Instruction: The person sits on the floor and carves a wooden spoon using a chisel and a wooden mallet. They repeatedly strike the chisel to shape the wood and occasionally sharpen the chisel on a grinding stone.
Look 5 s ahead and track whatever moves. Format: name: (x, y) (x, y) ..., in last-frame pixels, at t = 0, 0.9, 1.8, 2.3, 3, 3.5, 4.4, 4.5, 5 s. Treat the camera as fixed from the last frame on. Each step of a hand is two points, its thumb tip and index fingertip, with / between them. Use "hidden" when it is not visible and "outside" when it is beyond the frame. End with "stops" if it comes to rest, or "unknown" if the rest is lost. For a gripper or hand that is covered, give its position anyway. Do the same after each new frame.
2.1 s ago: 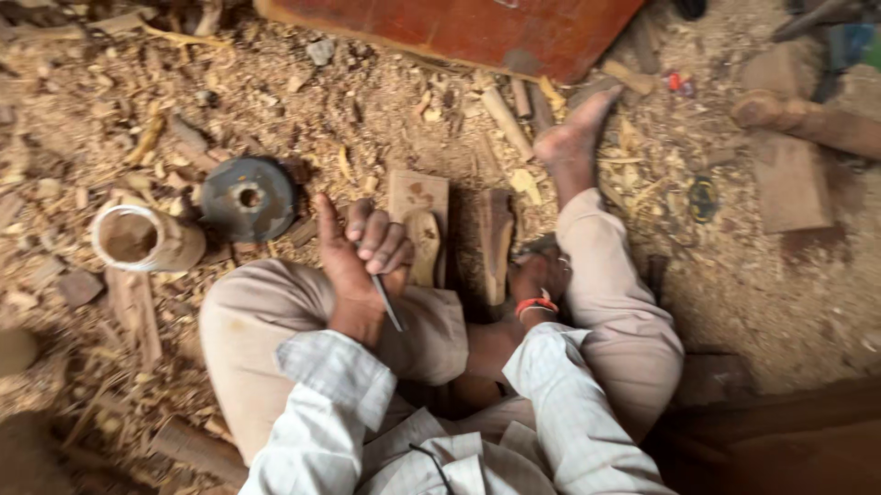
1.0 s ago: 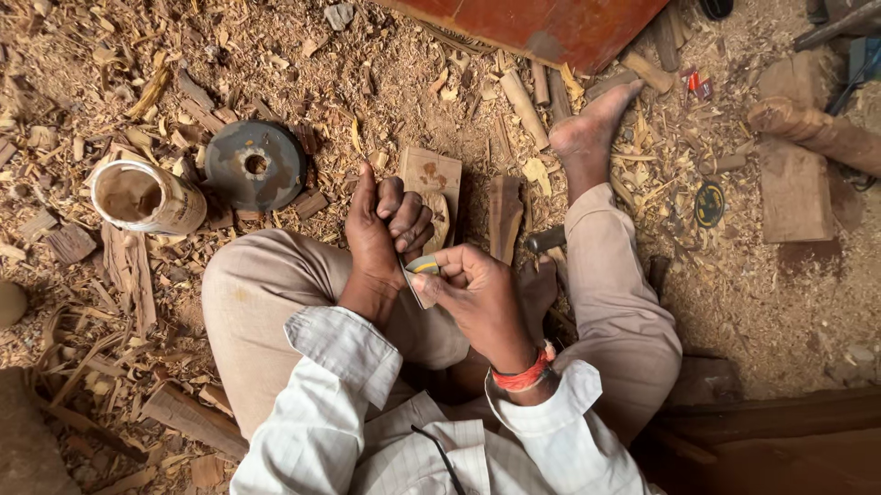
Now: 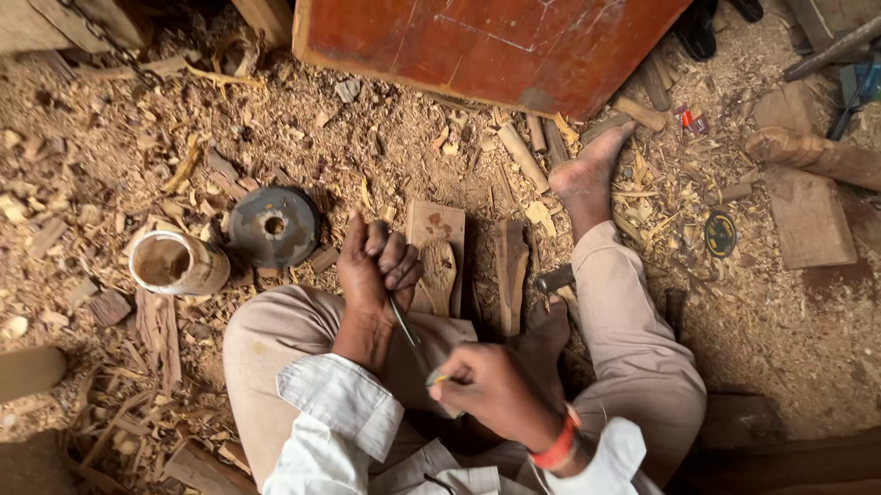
thin metal chisel: (398, 312) (399, 313) (415, 324) (461, 284) (423, 197) (429, 207) (418, 213) stops
wooden mallet: (511, 272) (511, 272) (511, 272) (511, 272) (500, 249) (530, 179) (458, 186) (467, 181) (462, 176)
small grey and yellow sharpening stone: (438, 378) (484, 336) hidden hidden hidden hidden hidden hidden hidden
left hand: (352, 205)/(369, 251) (358, 208)/(372, 252) (374, 215)/(395, 266) (463, 294)/(469, 298) (419, 217)/(418, 202) (418, 224)/(420, 210) (432, 227)/(420, 212) (433, 225)/(416, 221) (434, 227)/(417, 218)
right hand: (434, 374)/(440, 373) (482, 354)/(481, 346) (430, 354)/(424, 359) (475, 332)/(478, 333) (487, 290)/(515, 258) (513, 243)/(522, 211) (483, 229)/(493, 194) (483, 228)/(491, 174) (481, 216)/(493, 158)

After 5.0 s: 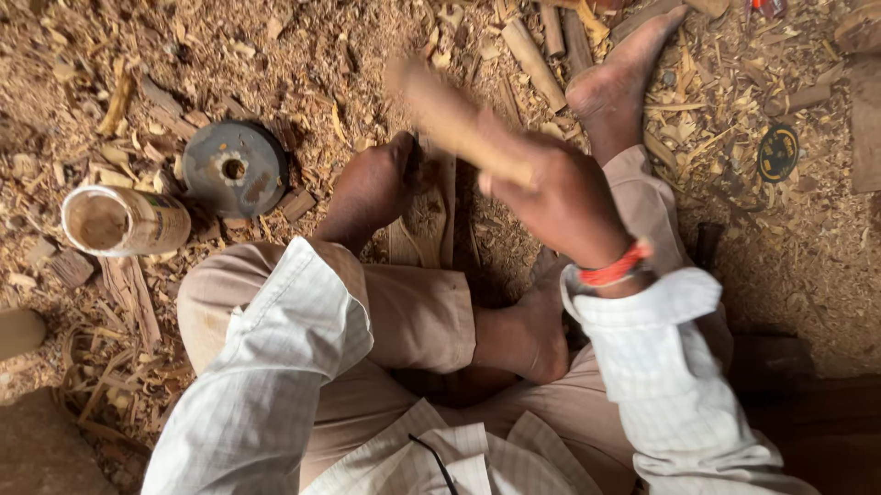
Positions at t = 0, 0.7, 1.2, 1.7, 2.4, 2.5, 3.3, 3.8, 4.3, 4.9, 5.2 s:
thin metal chisel: (414, 148) (396, 127) (415, 131) (421, 154) (398, 138) (400, 137) (409, 141) (415, 161) (411, 147) (363, 135) (394, 137)
wooden mallet: (456, 121) (495, 100) (570, 126) (470, 120) (472, 102) (479, 88) (455, 105) (446, 123) (471, 87) (536, 224) (542, 208)
left hand: (434, 172)/(414, 160) (415, 158)/(404, 137) (422, 159)/(406, 142) (414, 173)/(407, 166) (424, 160)/(404, 150) (421, 169)/(402, 147) (430, 186)/(405, 167) (424, 187)/(405, 167) (427, 187)/(410, 169) (388, 162)/(375, 144) (403, 168)/(395, 139)
right hand: (484, 174)/(501, 90) (534, 170)/(512, 150) (531, 214)/(544, 160) (492, 183)/(508, 111) (491, 172)/(521, 94) (493, 166)/(525, 85) (485, 161)/(493, 79) (487, 176)/(477, 99) (493, 167)/(500, 94) (536, 247)/(530, 233) (551, 228)/(542, 215)

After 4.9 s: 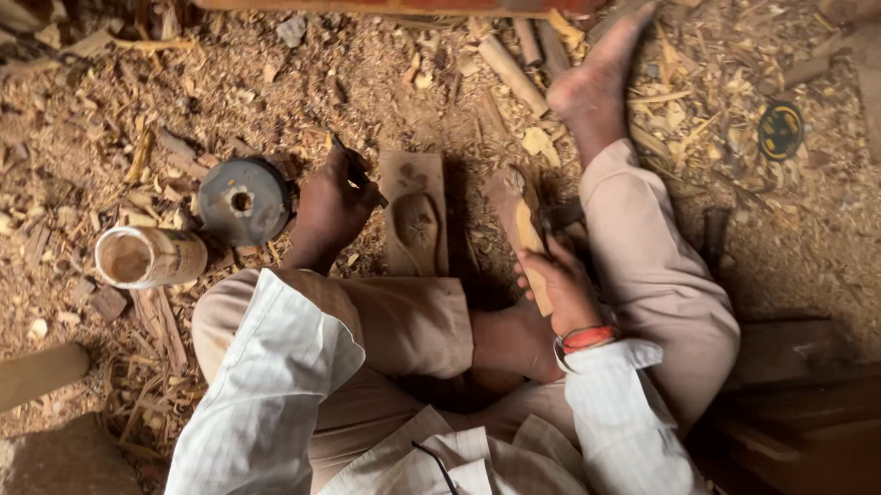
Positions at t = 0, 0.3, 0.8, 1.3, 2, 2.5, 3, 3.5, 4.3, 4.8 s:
thin metal chisel: (348, 161) (379, 160) (422, 161) (414, 169) (404, 169) (405, 167) (408, 165) (403, 172) (406, 165) (396, 172)
wooden mallet: (523, 231) (524, 215) (506, 152) (450, 152) (460, 139) (519, 163) (488, 124) (440, 134) (468, 127) (437, 137)
left hand: (374, 185)/(360, 169) (390, 188)/(381, 162) (421, 195)/(408, 183) (422, 193)/(404, 177) (419, 196)/(400, 192) (425, 191)/(398, 188) (422, 193)/(399, 191) (411, 189)/(396, 189) (416, 191)/(396, 188) (393, 192)/(393, 184)
right hand: (527, 254)/(522, 240) (536, 234)/(530, 222) (510, 211)/(534, 161) (478, 202)/(490, 135) (493, 192)/(502, 127) (504, 225)/(515, 185) (479, 171)/(492, 108) (482, 179)/(469, 109) (471, 179)/(480, 111) (470, 180)/(461, 114)

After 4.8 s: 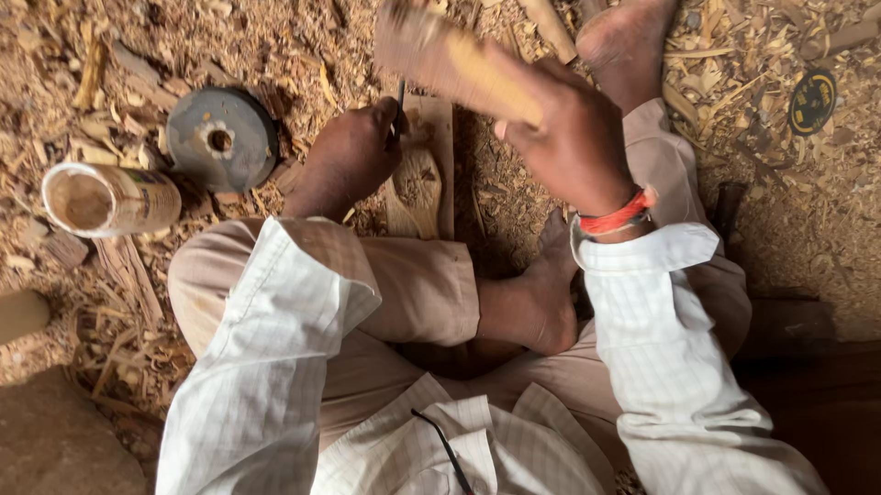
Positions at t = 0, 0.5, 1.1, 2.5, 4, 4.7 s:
thin metal chisel: (399, 109) (402, 126) (398, 121) (422, 119) (416, 116) hidden
wooden mallet: (457, 66) (438, 81) (453, 78) (553, 181) (438, 71) (504, 139)
wooden spoon: (418, 194) (418, 194) (418, 194) (418, 194) (418, 194) (395, 175)
left hand: (395, 132)/(395, 123) (400, 146)/(393, 150) (401, 153)/(389, 148) (420, 151)/(423, 138) (413, 145)/(414, 134) (387, 191)/(360, 186)
right hand: (490, 121)/(490, 38) (491, 123)/(483, 63) (483, 136)/(481, 50) (541, 216)/(562, 170) (497, 112)/(475, 39) (491, 176)/(517, 139)

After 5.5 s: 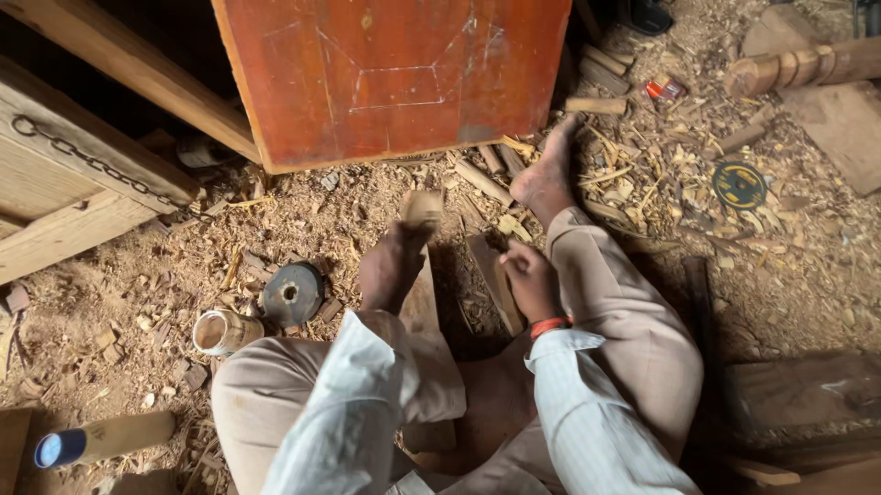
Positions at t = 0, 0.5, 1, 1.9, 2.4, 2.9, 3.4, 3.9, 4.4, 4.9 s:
thin metal chisel: hidden hidden (377, 282) (357, 297) (394, 295) (421, 294) (335, 292) (342, 304) (320, 329) (336, 331)
wooden spoon: (418, 223) (417, 250) (408, 262) (409, 270) (409, 270) (426, 250) (415, 267) stops
left hand: (417, 246)/(412, 236) (417, 276)/(429, 264) (388, 286)/(389, 282) (374, 301)/(380, 306) (402, 311)/(396, 313) (431, 313)/(427, 311) (342, 297)/(359, 293) (346, 308)/(358, 299) (318, 323)/(328, 312) (331, 331)/(345, 317)
right hand: (500, 255)/(507, 241) (448, 323)/(447, 318) (440, 312)/(449, 308) (437, 492)/(438, 489) (475, 320)/(476, 309) (455, 310)/(450, 301) (498, 299)/(502, 289) (552, 126)/(543, 141) (504, 296)/(505, 305) (507, 393)/(486, 337)

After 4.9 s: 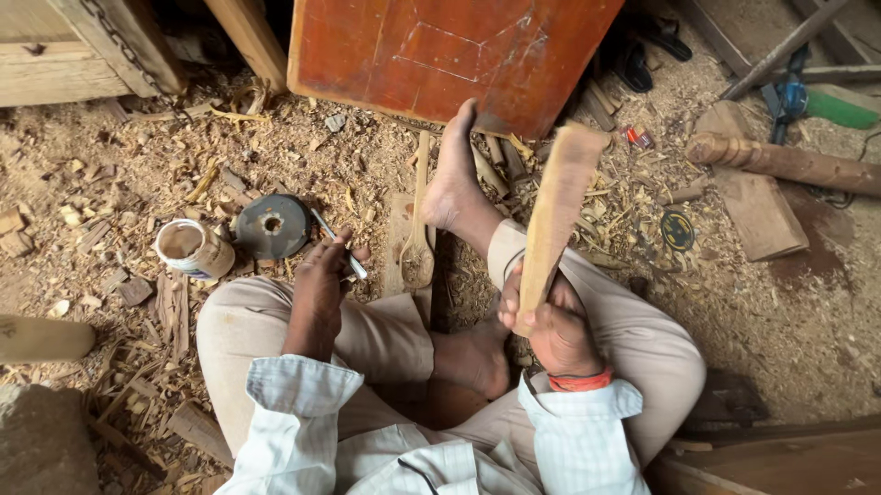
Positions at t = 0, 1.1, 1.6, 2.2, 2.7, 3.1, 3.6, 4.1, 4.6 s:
thin metal chisel: (339, 245) (381, 213) (324, 215) (406, 224) (419, 225) (422, 231) (421, 232) (430, 245) (416, 233)
wooden mallet: (556, 220) (546, 236) (562, 216) (527, 213) (499, 180) (434, 196) (458, 180) (424, 203) (462, 194)
left hand: (337, 242)/(350, 234) (392, 224)/(391, 230) (333, 213)/(340, 217) (412, 235)/(411, 232) (422, 240)/(416, 238) (414, 247)/(415, 237) (422, 252)/(421, 248) (427, 251)/(425, 251) (424, 252)/(418, 256)
right hand: (532, 315)/(516, 271) (521, 270)/(525, 263) (529, 269)/(530, 259) (508, 261)/(518, 244) (485, 216)/(493, 193) (456, 213)/(451, 173) (443, 198)/(429, 168) (452, 217)/(442, 185) (460, 204)/(463, 184)

